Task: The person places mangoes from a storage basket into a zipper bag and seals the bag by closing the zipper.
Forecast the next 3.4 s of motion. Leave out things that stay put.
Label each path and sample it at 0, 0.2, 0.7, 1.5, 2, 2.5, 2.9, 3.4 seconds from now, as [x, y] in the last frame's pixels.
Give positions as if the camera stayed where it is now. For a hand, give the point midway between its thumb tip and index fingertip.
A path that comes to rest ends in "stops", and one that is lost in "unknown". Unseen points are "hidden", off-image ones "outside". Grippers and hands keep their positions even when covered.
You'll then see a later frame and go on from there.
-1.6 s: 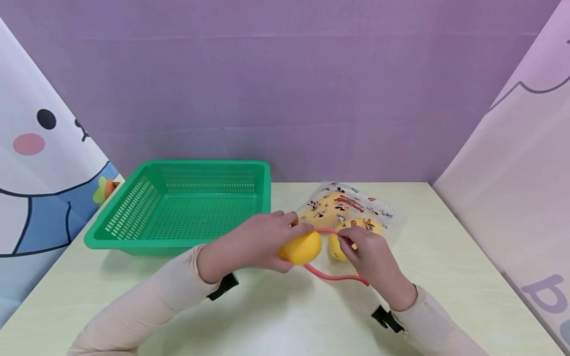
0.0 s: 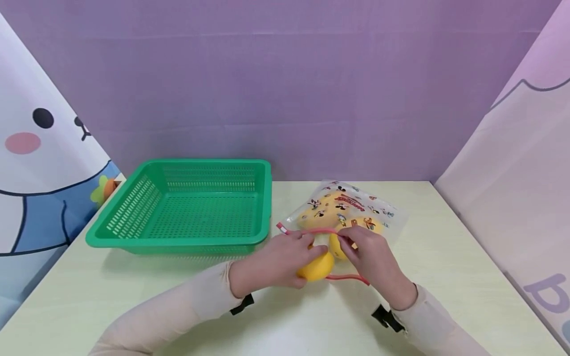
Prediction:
yellow mango: [313, 265] [316, 264] [323, 265] [331, 262] [335, 256] [337, 255] [337, 252] hidden
left hand: [315, 268] [318, 268] [322, 267] [329, 260] [331, 254] stops

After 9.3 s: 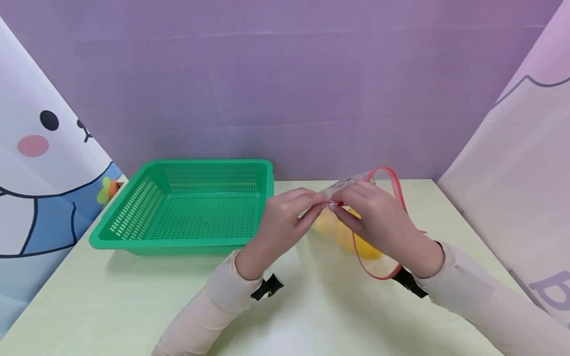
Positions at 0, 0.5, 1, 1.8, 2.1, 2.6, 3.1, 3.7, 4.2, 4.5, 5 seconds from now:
yellow mango: [366, 241] [365, 241] [363, 243] [365, 241] [365, 241] [364, 239] [361, 236] [358, 232] [358, 230] stops
left hand: [327, 206] [328, 206] [327, 205] [327, 205] [326, 205] [323, 202] [321, 200] [318, 198] stops
right hand: [327, 208] [328, 209] [331, 210] [333, 210] [337, 211] [338, 208] [343, 209] [347, 209] [349, 207] [350, 205] [358, 205]

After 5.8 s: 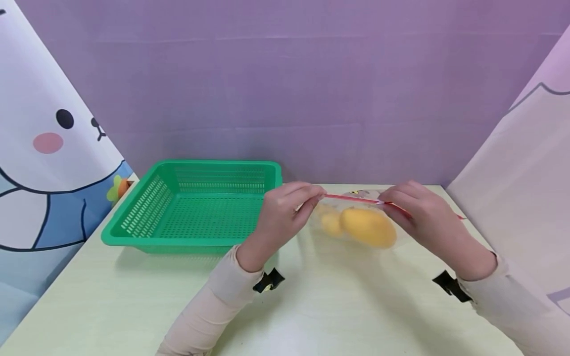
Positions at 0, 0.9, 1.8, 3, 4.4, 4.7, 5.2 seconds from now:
right hand: [379, 208] [395, 209] [409, 211] [422, 206] [431, 208] [436, 209] [444, 207]

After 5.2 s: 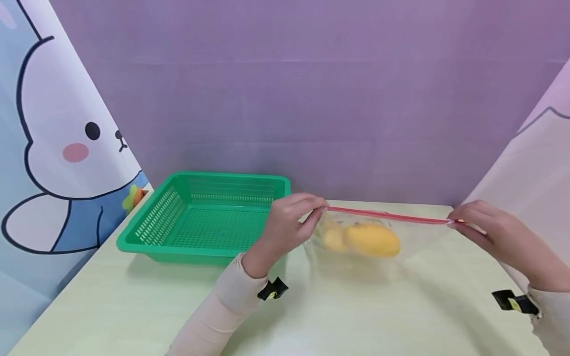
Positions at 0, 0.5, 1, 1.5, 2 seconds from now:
yellow mango: [372, 240] [372, 240] [371, 241] [369, 259] hidden
clear cartoon-printed bag with red zipper: [377, 236] [378, 238] [376, 236] [372, 247] hidden
left hand: [326, 209] [326, 210] [321, 211] [316, 239] unknown
right hand: [452, 228] [460, 230] [461, 229] [458, 252] unknown

